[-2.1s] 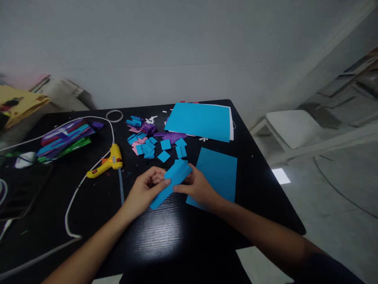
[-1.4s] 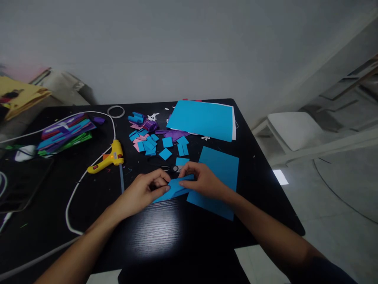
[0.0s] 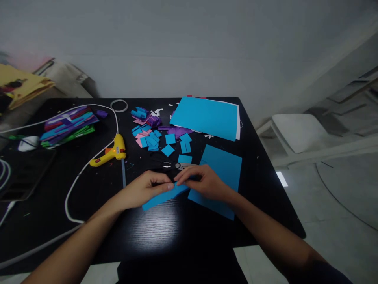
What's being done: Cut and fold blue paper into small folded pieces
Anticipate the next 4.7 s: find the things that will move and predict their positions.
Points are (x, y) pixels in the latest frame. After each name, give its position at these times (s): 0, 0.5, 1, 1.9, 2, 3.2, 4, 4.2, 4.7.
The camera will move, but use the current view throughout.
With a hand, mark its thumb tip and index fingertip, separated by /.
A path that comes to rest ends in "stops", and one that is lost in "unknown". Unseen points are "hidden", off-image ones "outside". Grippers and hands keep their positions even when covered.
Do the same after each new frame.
blue folded paper strip: (169, 194) (169, 196) (170, 196) (178, 188) (179, 188) (177, 177) (176, 180) stops
left hand: (188, 189)/(181, 198) (188, 191)/(183, 199) (189, 191)/(184, 199) (190, 187)/(184, 197) (191, 189)/(185, 196) (188, 181)/(188, 179) (188, 181)/(184, 185) stops
right hand: (195, 185)/(190, 189) (189, 188)/(190, 188) (189, 185)/(193, 186) (187, 181)/(193, 184) (187, 181)/(193, 184) (190, 179)/(192, 177) (188, 182)/(190, 178) (188, 182)/(189, 180) (187, 183)/(190, 184)

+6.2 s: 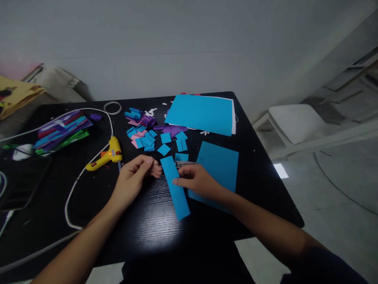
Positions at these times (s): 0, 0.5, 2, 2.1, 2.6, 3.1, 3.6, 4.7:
blue folded paper strip: (175, 186) (170, 185) (173, 173) (171, 170) (173, 164) (172, 166) (171, 168) (171, 174)
left hand: (169, 161)/(172, 168) (177, 181)/(178, 180) (183, 178)/(180, 173) (181, 177)/(176, 170) (184, 179)/(183, 166) (185, 182)/(186, 171) (182, 180)/(186, 175) (183, 180)/(186, 179)
right hand: (184, 185)/(189, 187) (187, 191)/(183, 178) (187, 174)/(196, 162) (186, 176)/(192, 166) (186, 176)/(187, 170) (186, 177)/(188, 168) (188, 174)/(187, 168) (186, 177)/(185, 171)

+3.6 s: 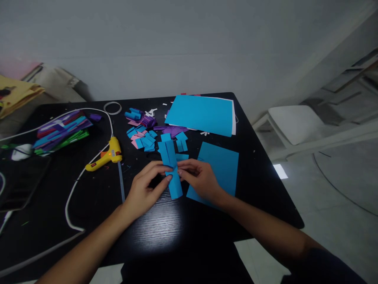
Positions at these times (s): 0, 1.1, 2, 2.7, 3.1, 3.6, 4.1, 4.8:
blue folded paper strip: (171, 169) (171, 174) (172, 176) (173, 178) (172, 183) (170, 185) stops
left hand: (182, 181)/(186, 176) (183, 181)/(186, 180) (183, 183)/(187, 182) (179, 179)/(174, 173) (183, 176)/(183, 175) stops

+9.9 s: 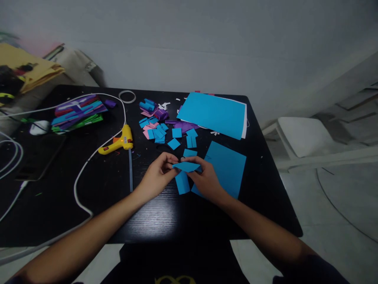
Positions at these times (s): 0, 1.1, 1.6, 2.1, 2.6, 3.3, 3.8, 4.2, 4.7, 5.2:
blue folded paper strip: (182, 174) (187, 171) (186, 169) (186, 170) (183, 169) (178, 166) (179, 165) (188, 158) (185, 159) (185, 157)
left hand: (195, 172)/(191, 165) (194, 174)/(191, 167) (184, 172)/(193, 160) (181, 168)/(192, 157) (181, 169)/(186, 170) (177, 169)/(183, 176) (179, 166)/(184, 174) (190, 168)/(189, 164) (196, 172)/(193, 176) (194, 171)/(193, 177)
right hand: (195, 169)/(194, 165) (197, 169)/(197, 165) (197, 173)/(195, 170) (197, 172)/(192, 171) (197, 171)/(193, 169) (199, 171)/(196, 177) (198, 175)/(190, 174) (199, 166)/(199, 167) (196, 169)/(196, 169) (198, 169)/(197, 169)

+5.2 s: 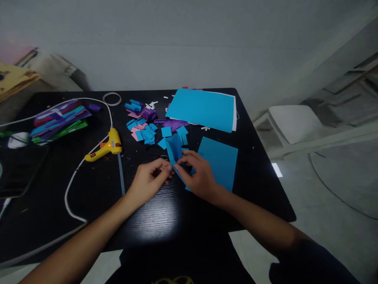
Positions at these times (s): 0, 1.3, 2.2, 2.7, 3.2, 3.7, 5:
left hand: (186, 170)/(186, 177) (185, 167)/(183, 174) (186, 165)/(184, 175) (189, 169)/(186, 174) (187, 165)/(184, 174) (185, 170)/(183, 162) (184, 168)/(183, 169)

